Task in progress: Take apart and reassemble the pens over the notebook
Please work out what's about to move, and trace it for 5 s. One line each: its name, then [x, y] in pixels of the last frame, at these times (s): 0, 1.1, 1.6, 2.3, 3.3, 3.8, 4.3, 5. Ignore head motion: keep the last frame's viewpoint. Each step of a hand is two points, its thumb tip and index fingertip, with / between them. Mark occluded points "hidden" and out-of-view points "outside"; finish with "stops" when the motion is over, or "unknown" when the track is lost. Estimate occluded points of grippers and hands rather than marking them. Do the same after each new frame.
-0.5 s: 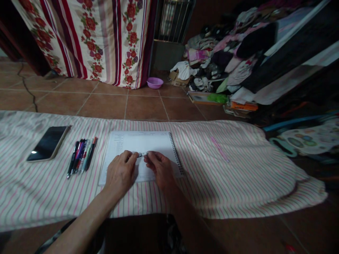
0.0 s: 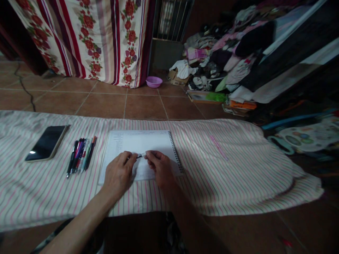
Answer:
black and clear pen: [138, 156] [137, 156] [134, 152] [138, 153] [131, 159] [136, 160] stops
left hand: [133, 161]/[137, 155] [129, 164]/[136, 155] [128, 154]/[127, 148] [128, 155]/[129, 152] [133, 162]/[141, 152] [136, 163]/[139, 155] stops
right hand: [147, 152]/[146, 155] [148, 151]/[147, 152] [153, 148]/[152, 151] [152, 149]/[154, 151] [148, 151]/[146, 157] [145, 154]/[144, 157] [146, 153]/[146, 157] [145, 155]/[147, 160]

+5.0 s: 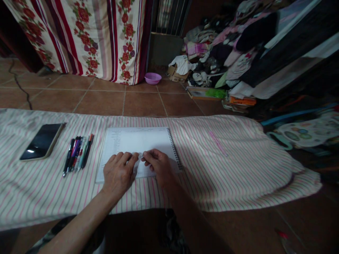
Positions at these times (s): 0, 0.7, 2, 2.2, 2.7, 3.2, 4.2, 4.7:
small white pen end piece: [141, 156] [141, 156] [141, 156] [142, 155] [142, 154] [145, 154] [148, 153] [154, 151]
right hand: [143, 153]/[145, 158] [144, 153]/[145, 157] [144, 152]/[145, 159] [146, 151]/[146, 155] [146, 151]/[145, 153] [148, 150]/[147, 153] [151, 148]/[149, 151] [155, 148]/[153, 148]

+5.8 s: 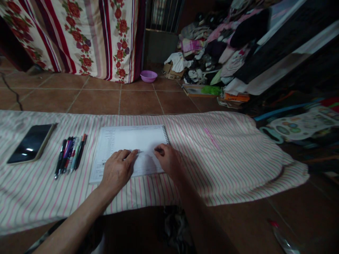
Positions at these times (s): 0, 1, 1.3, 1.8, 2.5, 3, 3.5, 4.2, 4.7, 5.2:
right hand: [155, 152]/[154, 151] [155, 153]/[154, 147] [155, 153]/[154, 147] [153, 154]/[153, 149] [146, 153]/[144, 149] [142, 155]/[139, 152] [143, 154]/[140, 154] stops

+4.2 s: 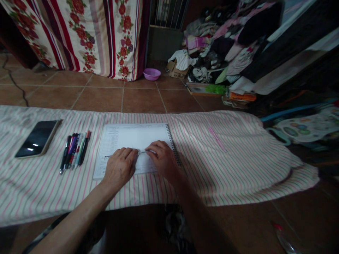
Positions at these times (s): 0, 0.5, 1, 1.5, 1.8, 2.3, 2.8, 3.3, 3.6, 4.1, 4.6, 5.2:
black and clear pen: [123, 154] [123, 157] [123, 160] [120, 159] stops
right hand: [148, 152]/[145, 151] [148, 151]/[145, 151] [149, 151]/[145, 152] [150, 150]/[146, 150] [147, 152]/[144, 152] [148, 153]/[145, 151] [148, 155]/[144, 152] [147, 157]/[144, 154] [147, 158]/[144, 154] [146, 160]/[145, 155] [144, 154]/[142, 150] [140, 157]/[139, 156]

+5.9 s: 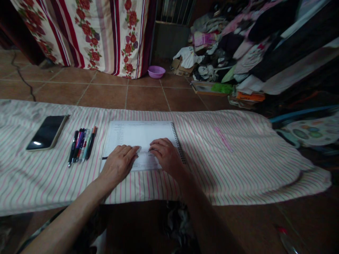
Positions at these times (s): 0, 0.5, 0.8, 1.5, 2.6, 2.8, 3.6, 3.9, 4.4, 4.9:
black and clear pen: [121, 155] [118, 156] [117, 154] [116, 152] [111, 159] [110, 160] [88, 149] [97, 148] [107, 151] [110, 150]
left hand: [137, 156]/[140, 149] [133, 155]/[138, 148] [130, 155]/[134, 148] [126, 156]/[132, 150] [119, 155]/[127, 148] [118, 157]/[125, 149] [105, 143]/[105, 137] [108, 144]/[110, 139] [116, 148]/[118, 142] [118, 148]/[122, 142]
right hand: [151, 149]/[149, 152] [156, 148]/[154, 149] [159, 147]/[157, 148] [158, 144]/[157, 145] [154, 149]/[152, 147] stops

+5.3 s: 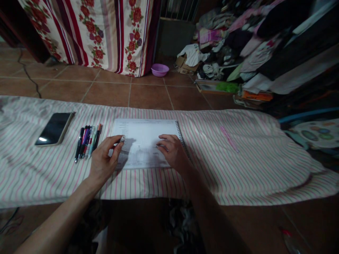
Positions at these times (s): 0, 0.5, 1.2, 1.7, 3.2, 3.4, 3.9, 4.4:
black and clear pen: [113, 145] [114, 145] [127, 150] stops
left hand: [122, 144]/[124, 138] [121, 144]/[124, 137] [130, 152]/[133, 148] [133, 155]/[135, 148] [146, 160]/[148, 158] [145, 159]/[146, 158] [146, 157]/[148, 156] [145, 157]/[148, 155]
right hand: [158, 147]/[156, 146] [159, 147]/[157, 147] [160, 147]/[156, 146] [175, 141]/[172, 139] [155, 161]/[154, 162] [155, 160]/[155, 161] [161, 146]/[160, 147] [161, 147]/[159, 145]

